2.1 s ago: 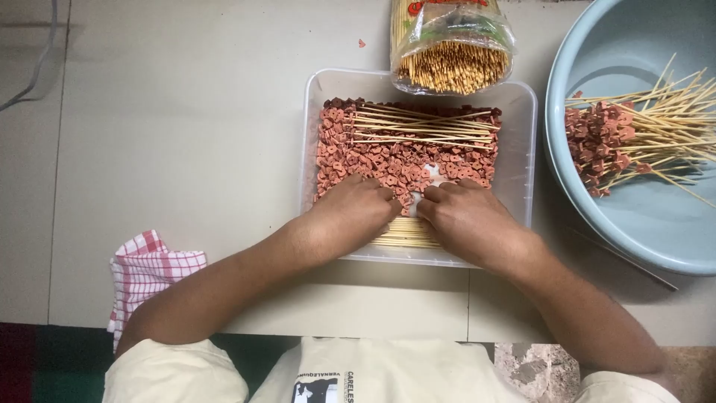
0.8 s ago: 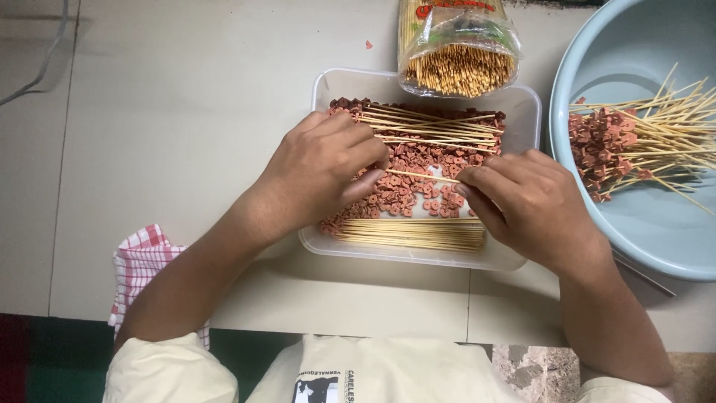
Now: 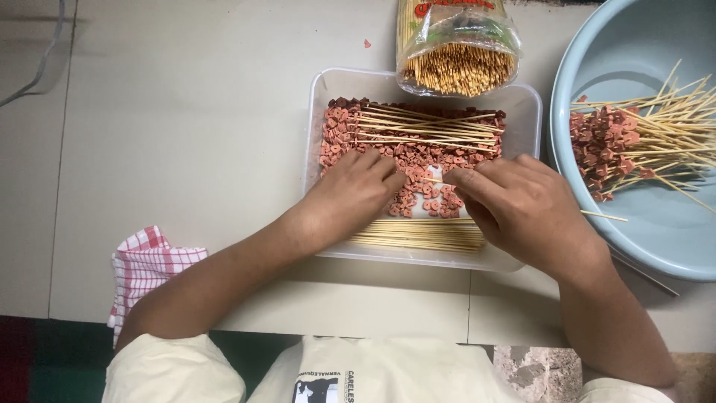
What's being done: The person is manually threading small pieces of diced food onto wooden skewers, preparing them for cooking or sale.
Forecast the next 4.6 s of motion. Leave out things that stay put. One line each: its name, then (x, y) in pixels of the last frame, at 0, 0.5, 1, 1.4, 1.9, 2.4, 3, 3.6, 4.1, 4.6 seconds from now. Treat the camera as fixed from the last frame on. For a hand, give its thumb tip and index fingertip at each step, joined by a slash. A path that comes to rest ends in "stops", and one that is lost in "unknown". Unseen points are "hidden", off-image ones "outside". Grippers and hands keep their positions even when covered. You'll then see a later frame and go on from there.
small red food piece: hidden hidden hidden hidden hidden (412, 173) (418, 181) (422, 180) stops
left hand: (381, 194)/(396, 182) (369, 189)/(385, 180) (374, 190)/(385, 175) (369, 185)/(384, 177) (373, 185)/(384, 179) (402, 178)/(405, 169) (416, 189)/(407, 181) (417, 189)/(423, 171) (421, 193)/(423, 177) (420, 191)/(422, 178)

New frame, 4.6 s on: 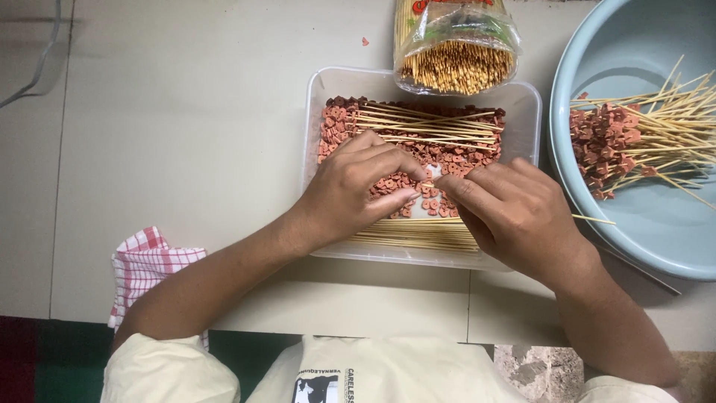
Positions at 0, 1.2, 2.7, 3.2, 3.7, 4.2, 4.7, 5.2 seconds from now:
wooden skewer: (514, 201) (494, 192) (417, 138) (417, 139) (423, 142) stops
small red food piece: (422, 185) (411, 175) hidden hidden hidden hidden hidden hidden
left hand: (418, 192)/(420, 178) (406, 178)/(404, 172) (332, 114)/(338, 109) (332, 111)/(338, 111) (385, 170)/(379, 153) (400, 217)/(398, 201) (394, 227)/(393, 211) (384, 228)/(384, 213)
right hand: (454, 190)/(444, 184) (452, 188)/(444, 174) (451, 137)/(443, 128) (446, 142)/(440, 129) (441, 179)/(441, 159) (427, 211)/(418, 205) (423, 225)/(419, 219) (427, 224)/(424, 217)

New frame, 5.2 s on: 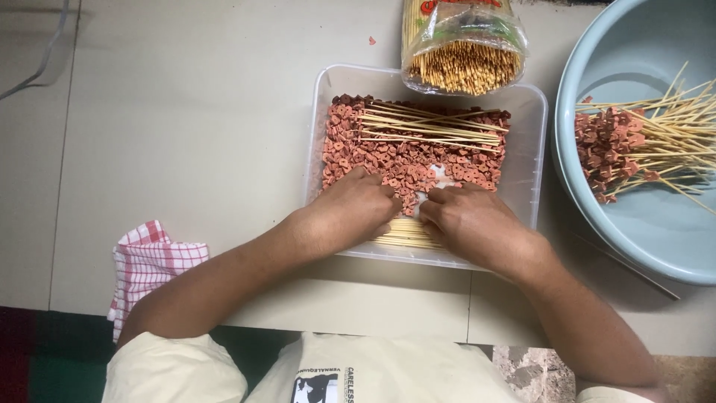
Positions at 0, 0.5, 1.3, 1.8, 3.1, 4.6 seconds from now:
wooden skewer: hidden hidden (459, 183) (487, 185) (540, 184) (527, 180)
left hand: (386, 227)/(386, 212) (379, 227)/(381, 215) (383, 175)/(382, 164) (388, 174)/(386, 166) (374, 156)/(395, 148) (341, 158)/(359, 154)
right hand: (429, 224)/(426, 217) (435, 222)/(430, 218) (461, 184)/(458, 183) (466, 183)/(459, 178) (476, 170)/(460, 167) (464, 174)/(452, 168)

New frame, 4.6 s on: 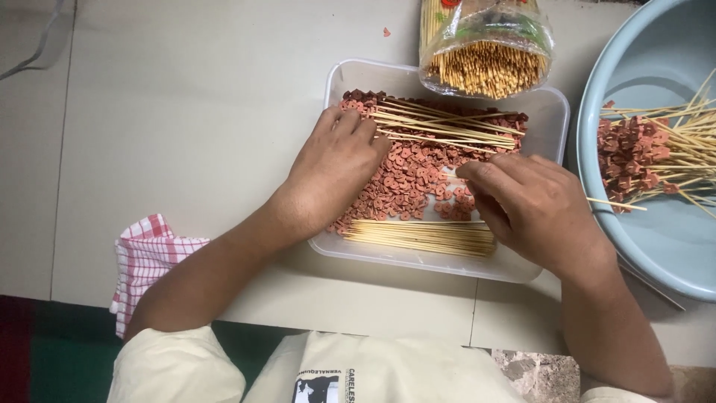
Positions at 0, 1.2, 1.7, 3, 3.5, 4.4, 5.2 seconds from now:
wooden skewer: (545, 191) (539, 195) (536, 196) (537, 196) (533, 200) (529, 202) (525, 201)
left hand: (350, 157)/(369, 154) (370, 159)/(373, 158) (365, 168)/(378, 167) (365, 167)/(377, 165) (426, 178)/(425, 174) (434, 186)/(419, 179) (426, 182)/(422, 179)

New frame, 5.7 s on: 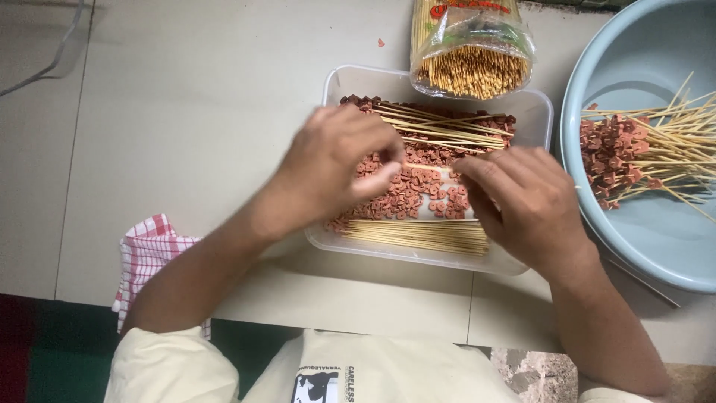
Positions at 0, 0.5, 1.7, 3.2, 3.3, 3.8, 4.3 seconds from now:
wooden skewer: (481, 175) (431, 138) (430, 141) (433, 145) (433, 145) (433, 145) hidden
wooden skewer: hidden hidden hidden hidden hidden (415, 222) (423, 196)
left hand: (397, 168)/(399, 161) (360, 119)/(354, 116) (348, 120)/(356, 114) (391, 227)/(394, 213) (392, 227)/(394, 213) (390, 223)/(394, 211) (381, 200)/(386, 185)
right hand: (459, 174)/(458, 165) (472, 137)/(471, 136) (465, 148)/(463, 148) (434, 225)/(430, 219) (435, 224)/(430, 219) (435, 224)/(431, 215) (442, 210)/(438, 200)

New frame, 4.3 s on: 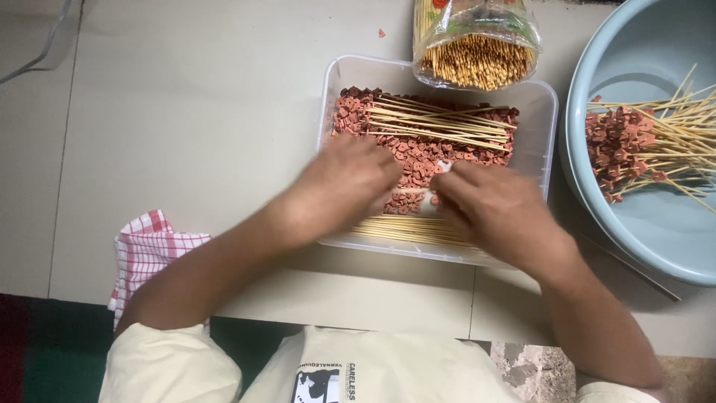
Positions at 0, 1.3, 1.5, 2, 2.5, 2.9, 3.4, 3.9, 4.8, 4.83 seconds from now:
wooden skewer: (425, 190) (507, 188) (506, 187) (522, 180) (524, 178) (525, 178) (523, 180) (527, 179) (448, 135) (445, 135)
small red food piece: hidden hidden hidden (406, 149) (418, 151) (421, 156) (425, 161) (428, 154) (381, 126) (378, 124)
left hand: (383, 194)/(388, 179) (356, 144)/(363, 141) (354, 144)/(363, 141) (402, 157)/(408, 145) (412, 153)/(430, 144) (419, 166)/(424, 145) (426, 170)/(427, 151) (428, 164)/(425, 145) (376, 126)/(371, 123) (374, 124)/(366, 121)
right hand: (445, 205)/(441, 194) (459, 179)/(459, 180) (459, 180)/(459, 182) (477, 168)/(472, 168) (486, 165)/(479, 165) (487, 166)/(481, 164) (477, 167)/(471, 167) (479, 166)/(475, 165) (506, 145)/(491, 152) (505, 145)/(491, 152)

